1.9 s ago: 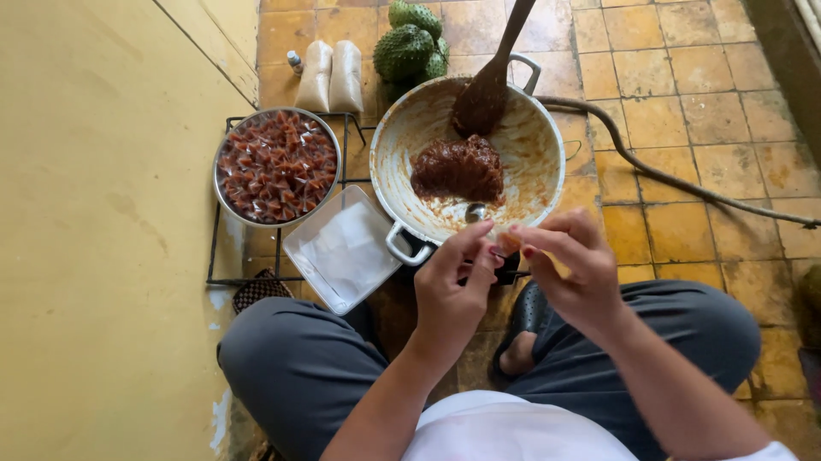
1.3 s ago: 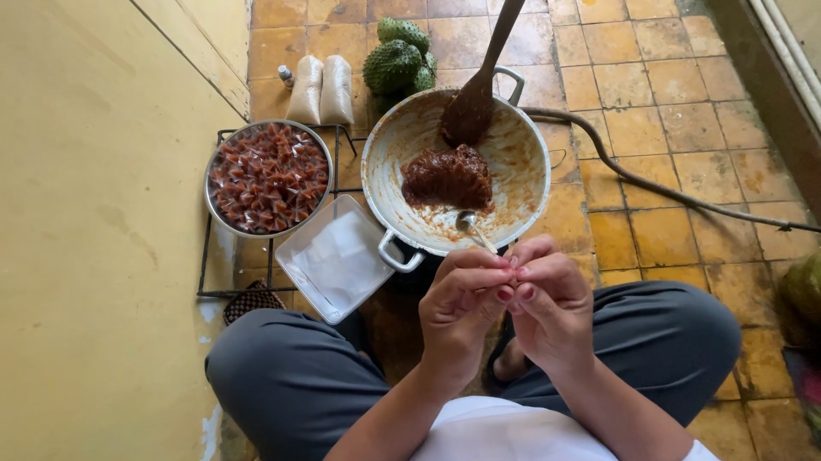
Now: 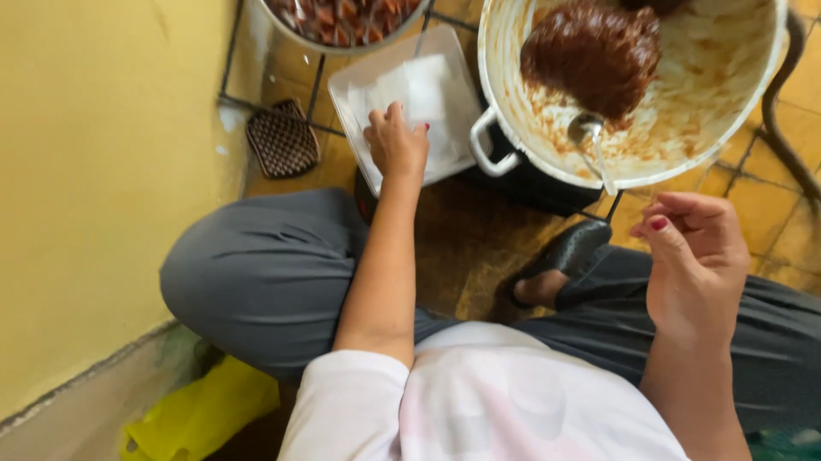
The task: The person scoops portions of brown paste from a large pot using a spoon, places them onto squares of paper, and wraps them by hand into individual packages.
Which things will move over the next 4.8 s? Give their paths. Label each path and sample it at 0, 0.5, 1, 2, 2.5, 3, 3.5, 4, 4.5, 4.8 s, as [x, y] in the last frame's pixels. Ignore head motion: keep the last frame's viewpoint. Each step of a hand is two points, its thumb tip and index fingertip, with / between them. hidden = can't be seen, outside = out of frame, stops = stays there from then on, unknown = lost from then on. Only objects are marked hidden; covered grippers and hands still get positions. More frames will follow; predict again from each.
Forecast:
small metal spoon: [593, 149] [593, 149] [596, 153] [596, 95] [595, 61] [594, 77] [581, 95] [581, 101] [579, 104] [578, 111]
clear wrapper with brown paste: hidden [410, 108] [411, 128] [481, 191] stops
left hand: [422, 127]/[401, 108] [394, 118]/[402, 106] [414, 110]/[415, 100] [486, 162]/[474, 183] stops
right hand: [657, 217]/[665, 202] [641, 219]/[644, 207] [613, 222]/[612, 212] [631, 130]/[613, 94] [619, 104]/[604, 55] [614, 103]/[612, 67] [599, 117]/[596, 89] [617, 139]/[600, 94] [614, 133]/[594, 99] [615, 135]/[589, 106]

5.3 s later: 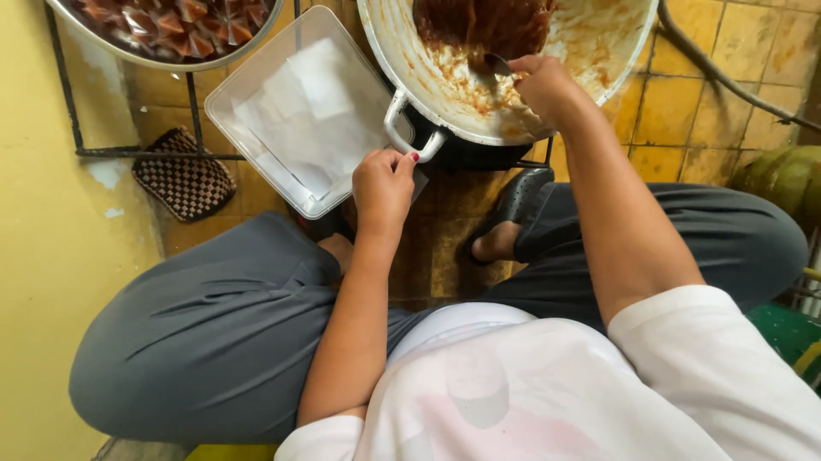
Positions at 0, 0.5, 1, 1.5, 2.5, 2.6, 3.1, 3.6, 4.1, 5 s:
small metal spoon: [502, 65] [480, 71] [493, 71] [488, 83] [536, 59] [531, 68] [491, 70] [566, 78] [558, 176] [584, 201]
clear wrapper with brown paste: [418, 181] [419, 180] [420, 180] [419, 179] [439, 169] [444, 171] [423, 184] [471, 170] [530, 173] [551, 202]
left hand: [412, 154]/[404, 180] [416, 152]/[403, 181] [415, 152]/[405, 180] [414, 152]/[405, 177] [410, 162]/[434, 147] [413, 168]/[437, 153] [402, 189]/[425, 169] [469, 184]/[462, 135] [539, 211]/[512, 138] [540, 229]/[522, 146]
right hand: [525, 88]/[509, 68] [525, 108]/[493, 64] [529, 110]/[504, 72] [502, 114]/[498, 76] [571, 96]/[549, 58] [557, 90]/[538, 65] [521, 99]/[507, 91] [592, 122]/[579, 91] [580, 220]/[582, 184] [585, 220]/[601, 201]

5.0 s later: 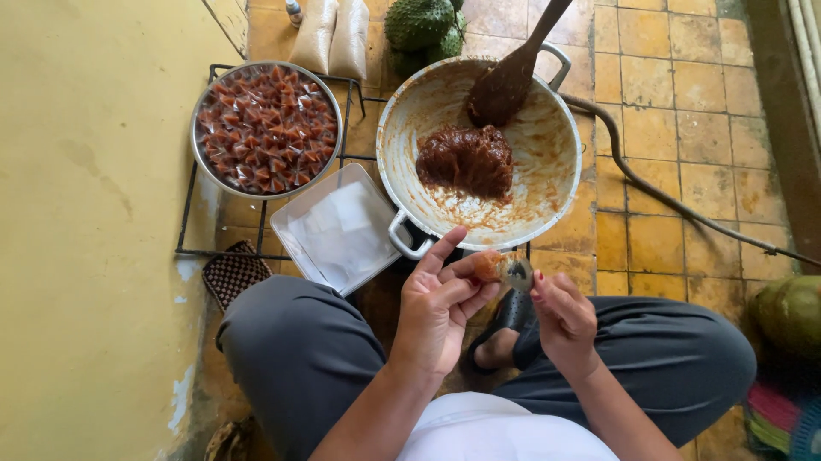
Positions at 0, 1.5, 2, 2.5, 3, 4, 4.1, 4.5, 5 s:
small metal spoon: [521, 275] [509, 210] stops
clear wrapper with brown paste: [485, 266] [479, 247] [495, 273] [513, 296] [528, 312] [559, 269] [569, 264] [587, 238] [558, 217]
left hand: [477, 283]/[464, 231] [454, 246]/[459, 234] [482, 261]/[489, 258] [531, 321]/[525, 286] [526, 337]/[530, 296] [554, 283]/[557, 251] [567, 281]/[569, 248] [576, 245]/[578, 220] [564, 225]/[557, 194]
right hand: [529, 293]/[532, 274] [494, 257]/[489, 238] [538, 276]/[511, 261] [557, 316]/[551, 274] [555, 309]/[562, 305] [575, 270]/[553, 231] [583, 262]/[544, 222] [621, 226]/[543, 183] [575, 209]/[546, 156]

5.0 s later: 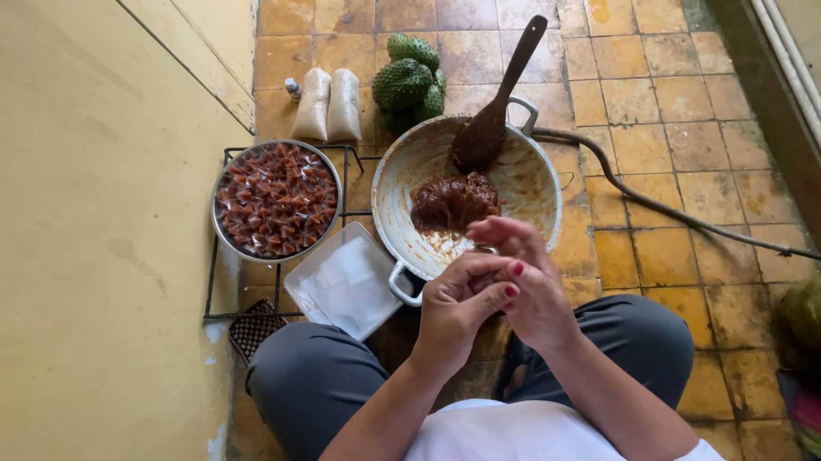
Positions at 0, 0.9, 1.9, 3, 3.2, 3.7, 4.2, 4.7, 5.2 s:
clear wrapper with brown paste: [505, 277] [499, 285] [484, 259] [481, 259] [484, 266] [482, 259] [479, 260] [474, 245] [478, 245]
left hand: [509, 284]/[503, 257] [485, 273]/[487, 271] [472, 258]/[478, 247] [475, 268]/[474, 252] [468, 264]/[468, 235] [473, 276]/[473, 262] [474, 279]/[470, 272] [460, 252]/[465, 236] [468, 256]/[469, 236]
right hand: [516, 271]/[493, 224] [510, 264]/[507, 272] [497, 267]/[494, 248] [495, 264]/[488, 256] [505, 252]/[482, 238] [495, 272]/[498, 265] [491, 274]/[488, 268] [482, 249]/[476, 228] [489, 244]/[490, 245]

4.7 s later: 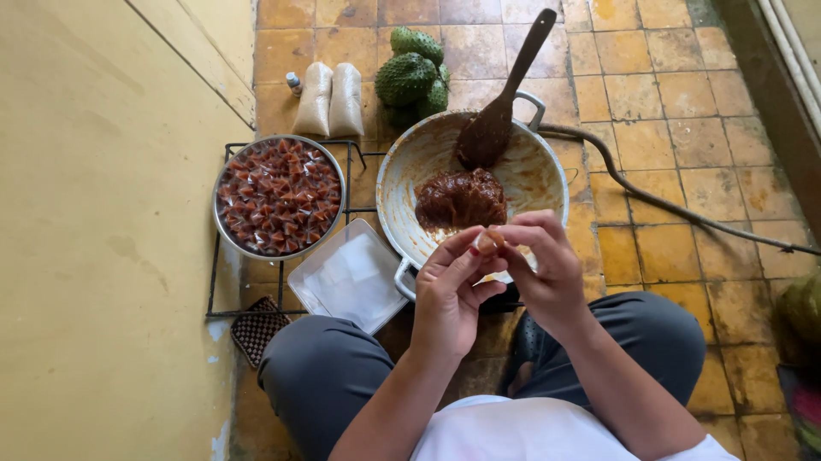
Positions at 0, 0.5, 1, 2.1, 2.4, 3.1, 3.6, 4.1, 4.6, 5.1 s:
clear wrapper with brown paste: [490, 242] [495, 242] [497, 257] [501, 244] [509, 252] [513, 261] [502, 262] [511, 263] stops
left hand: [475, 249]/[480, 232] [484, 254]/[484, 233] [484, 254]/[486, 256] [484, 245]/[498, 241] [491, 248]/[497, 246] [510, 275]/[508, 259] [462, 253]/[476, 249] [505, 277]/[500, 259] stops
right hand: [498, 247]/[493, 225] [506, 241]/[507, 242] [511, 246]/[508, 252] [518, 239]/[518, 244] [531, 249]/[524, 233] [525, 274]/[519, 268] [523, 260]/[518, 249] [520, 275]/[516, 268] stops

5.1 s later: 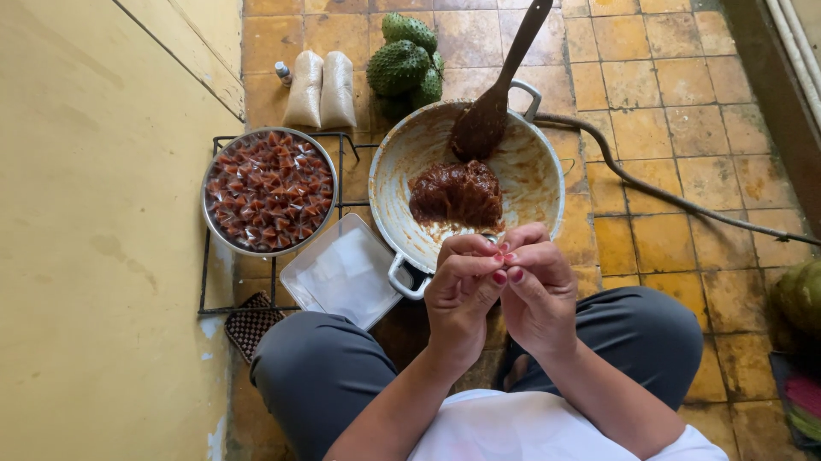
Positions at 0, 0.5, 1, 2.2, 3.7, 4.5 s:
small metal spoon: [489, 237] [489, 237] [489, 237] [489, 237] [488, 233] [452, 205]
clear wrapper with brown paste: [503, 256] [502, 253] [379, 234] hidden hidden hidden
clear square wrapper: hidden hidden hidden [332, 259] [421, 296] [412, 303]
left hand: [501, 274]/[497, 259] [501, 266]/[496, 255] [365, 221]/[368, 216] [343, 254]/[321, 259] [408, 300]/[421, 292] [405, 297]/[405, 308]
right hand: [512, 270]/[507, 262] [513, 264]/[511, 259] [543, 241]/[547, 220] [536, 241]/[536, 228] [512, 244]/[510, 240] [484, 221]/[457, 205]

